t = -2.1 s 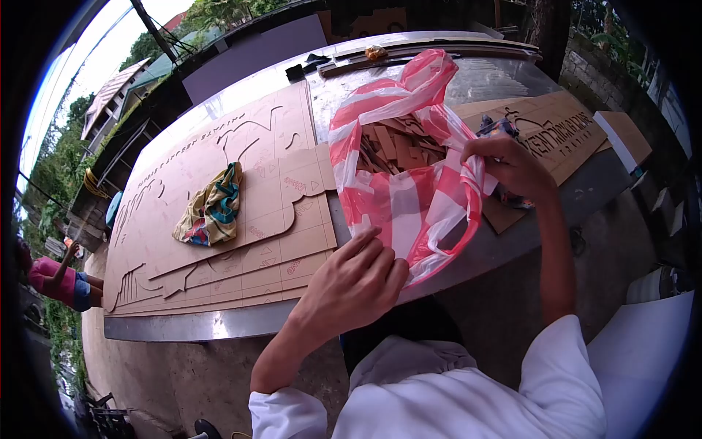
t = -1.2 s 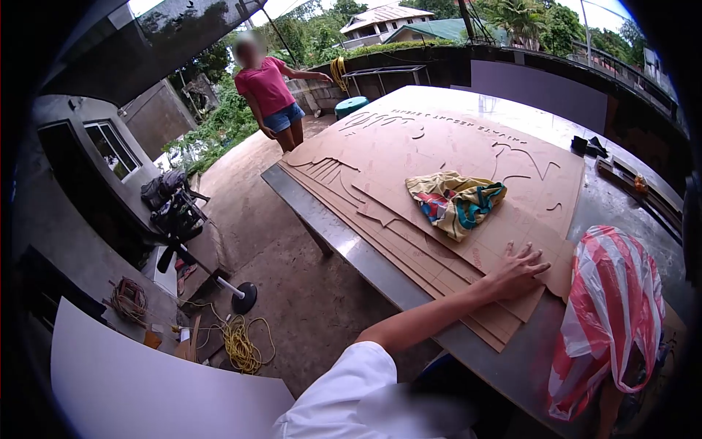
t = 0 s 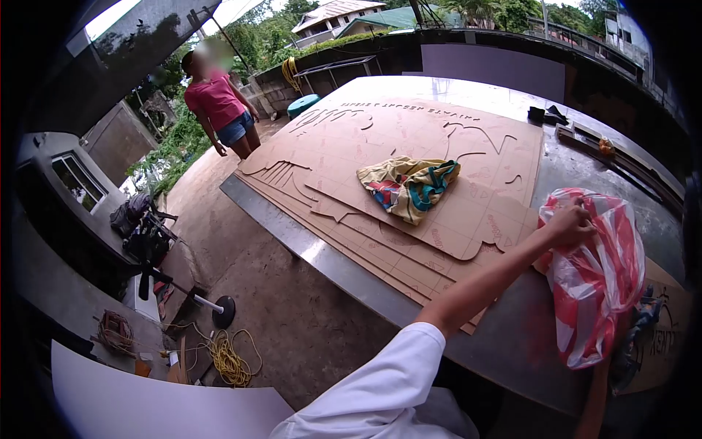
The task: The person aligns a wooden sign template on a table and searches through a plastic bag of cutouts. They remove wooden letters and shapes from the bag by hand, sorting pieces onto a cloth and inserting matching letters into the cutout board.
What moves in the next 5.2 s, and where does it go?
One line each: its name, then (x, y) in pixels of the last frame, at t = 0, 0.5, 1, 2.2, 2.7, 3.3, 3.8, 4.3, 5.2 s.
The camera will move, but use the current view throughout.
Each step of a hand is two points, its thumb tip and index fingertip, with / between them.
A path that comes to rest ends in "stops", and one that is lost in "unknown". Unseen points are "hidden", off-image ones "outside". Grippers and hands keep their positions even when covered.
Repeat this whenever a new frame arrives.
red and white striped plastic bag of cutouts: (595, 274) (624, 261) (618, 270) (537, 319) (529, 326) (531, 312) stops
small brown letter C cutout: hidden hidden hidden hidden hidden hidden (589, 295) (474, 214) (625, 368)
left hand: (591, 236)/(589, 221) (600, 140)/(594, 165) (590, 116)/(589, 145) (532, 344)/(550, 298) (479, 318)/(471, 274) (455, 387)/(457, 337) (424, 299)/(421, 276) (401, 214)/(393, 172) (504, 146)/(502, 125)
right hand: (607, 314)/(624, 297) (636, 285)/(648, 273) (673, 266)/(680, 251) (568, 335)/(564, 306) (549, 394)/(580, 345) (568, 351)/(577, 331) (597, 315)/(600, 293) (485, 223)/(482, 215) (625, 366)/(627, 362)

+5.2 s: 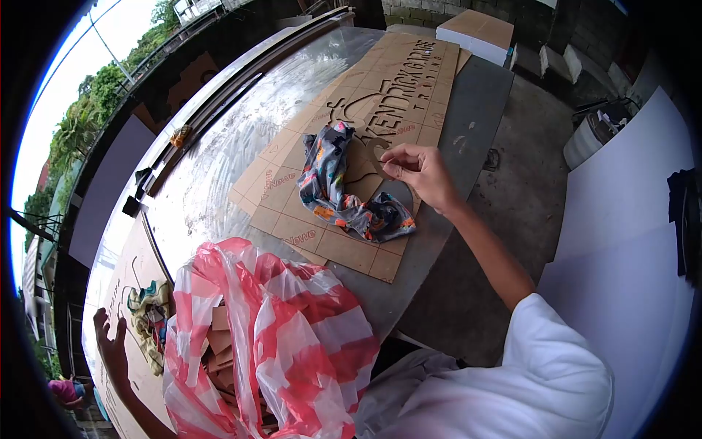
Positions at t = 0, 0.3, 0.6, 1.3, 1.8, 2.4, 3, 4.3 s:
small brown letter C cutout: (389, 167) (303, 209) hidden hidden hidden (229, 220) (222, 195) hidden
gray cloth with colorful print: (342, 184) (342, 184) (328, 172) (170, 226) (162, 248) stops
Kendrick Garage cutout sign template: (378, 132) (378, 132) (378, 132) (380, 126) (385, 137) (372, 128) (364, 121) (383, 104)
plain brown backing sheet: (329, 137) (329, 137) (329, 137) (329, 137) (329, 137) (329, 137) (329, 137) (399, 78)
left hand: (118, 317)/(102, 307) (297, 210)/(276, 171) (251, 178)/(256, 176) (152, 216)/(146, 211) (256, 247)/(228, 259) (248, 216)/(243, 229) (241, 200)/(234, 202) (245, 220)/(228, 197)
right hand: (386, 167)/(382, 162) (293, 233)/(309, 186) (347, 226)/(350, 187) (348, 104)/(342, 98) (427, 85)/(446, 79) (445, 88)/(454, 90) (444, 94)/(450, 90) (476, 57)/(482, 52)

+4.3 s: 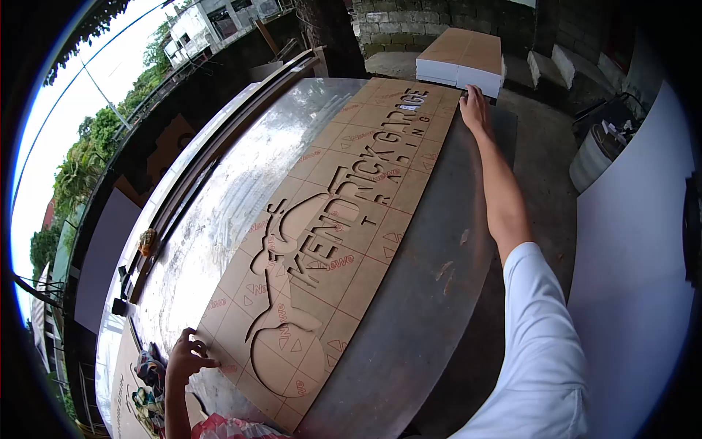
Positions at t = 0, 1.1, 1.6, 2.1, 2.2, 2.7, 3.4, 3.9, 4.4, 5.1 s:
small brown letter C cutout: hidden (195, 336) hidden hidden hidden hidden hidden hidden (173, 308) (204, 374)
Kendrick Garage cutout sign template: (340, 214) (342, 208) (332, 232) (341, 221) (345, 223) (355, 228) (417, 212) (369, 207) (372, 200) (432, 225)
plain brown backing sheet: (340, 217) (321, 194) (304, 254) (318, 243) (322, 246) (339, 248) (460, 235) (374, 218) (373, 210) (541, 286)
left hand: (218, 368)/(197, 338) (212, 361)/(192, 324) (210, 355)/(190, 321) (201, 323)/(188, 295) (200, 315)/(188, 288) (224, 377)/(196, 346) (198, 344)/(182, 345) (178, 329)/(170, 317) (132, 309)/(171, 292) (189, 344)/(192, 334)
right hand: (459, 97)/(465, 87) (456, 95)/(467, 94) (451, 96)/(465, 94) (483, 105)/(493, 103) (494, 112)/(504, 115) (549, 147)/(551, 152) (580, 177)/(574, 169) (576, 174)/(571, 167) (575, 173)/(569, 166) (577, 179)/(571, 170)

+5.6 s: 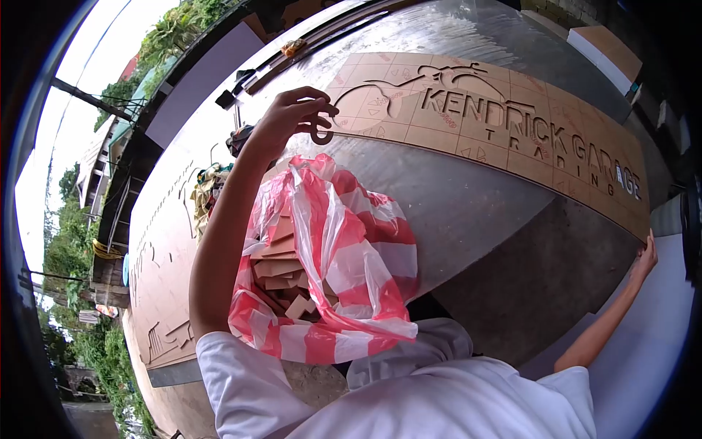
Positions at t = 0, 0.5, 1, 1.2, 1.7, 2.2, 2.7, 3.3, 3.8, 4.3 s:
small brown letter C cutout: (321, 134) (258, 173) (190, 296) (201, 308) (211, 291) hidden hidden hidden hidden hidden
Kendrick Garage cutout sign template: (510, 121) (512, 111) (508, 93) (513, 80) (521, 92) (512, 118) (502, 129) (516, 134) (511, 130) (511, 130)
plain brown backing sheet: (510, 124) (509, 115) hidden hidden hidden (509, 122) (511, 128) (538, 137) hidden hidden
left hand: (323, 101)/(329, 102) (241, 145)/(249, 139) (184, 298)/(180, 289) (199, 318)/(194, 310) (212, 305)/(209, 297) (244, 152)/(243, 141) (322, 142)/(313, 127) (314, 138)/(306, 134) (210, 187)/(211, 173) (228, 243)/(222, 233)
right hand: (650, 237)/(651, 227) (651, 236)/(650, 227) (648, 218)/(649, 213) (652, 217)/(653, 213) (655, 220)/(653, 224) (651, 231)/(651, 224) (653, 231)/(652, 229) (652, 231)/(652, 226) (649, 272)/(647, 270) (482, 254)/(478, 255)

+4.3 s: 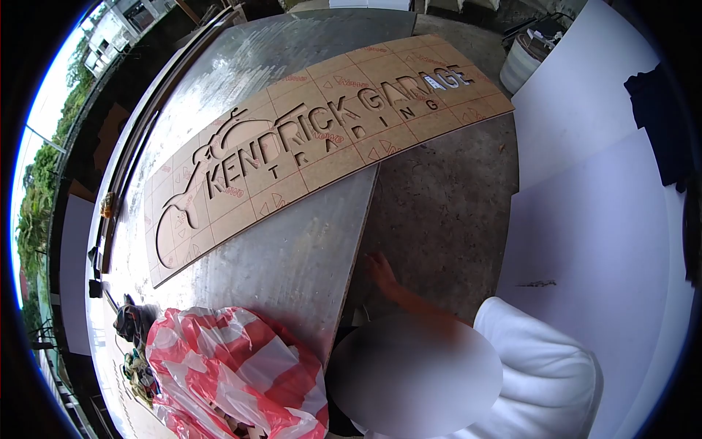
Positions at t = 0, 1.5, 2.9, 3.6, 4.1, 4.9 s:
small brown letter C cutout: hidden outside (328, 121) (318, 120) stops
left hand: (185, 412)/(176, 407) outside (211, 429)/(170, 406) (210, 432)/(177, 418) (221, 364)/(196, 330) (310, 193)/(298, 122)
right hand: (370, 253)/(369, 255) (349, 331)/(340, 312) (320, 125)/(330, 117) (321, 129)/(318, 104) (329, 139)/(321, 105) (370, 164)/(359, 132)

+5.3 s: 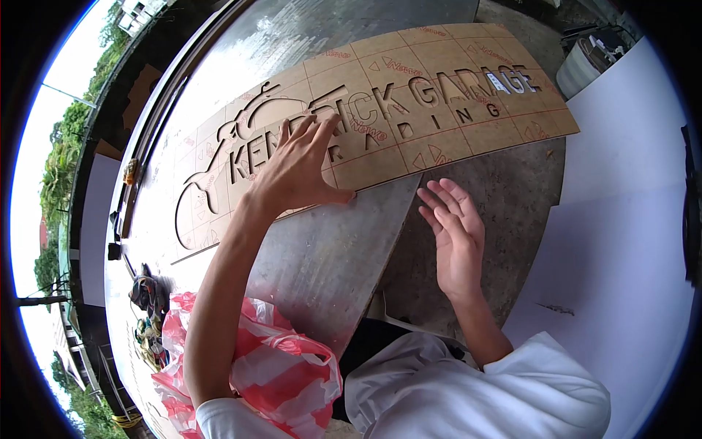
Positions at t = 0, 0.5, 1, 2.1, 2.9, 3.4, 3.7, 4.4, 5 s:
small brown letter C cutout: (363, 109) (363, 109) hidden (345, 200) (272, 248) (306, 250) (302, 266) (272, 390) (269, 413)
Kendrick Garage cutout sign template: (353, 121) (353, 118) (356, 112) hidden (347, 116) (339, 116) stops
left hand: (343, 192)/(339, 116) (345, 190)/(343, 125) (341, 185)/(332, 123) (324, 197)/(333, 202) (207, 277)/(250, 257) (296, 295)/(284, 280) (293, 337)/(291, 319) (272, 432)/(201, 415) outside/(204, 433)
right hand: (444, 206)/(445, 176) (458, 188)/(446, 170) (482, 182)/(416, 161) unknown

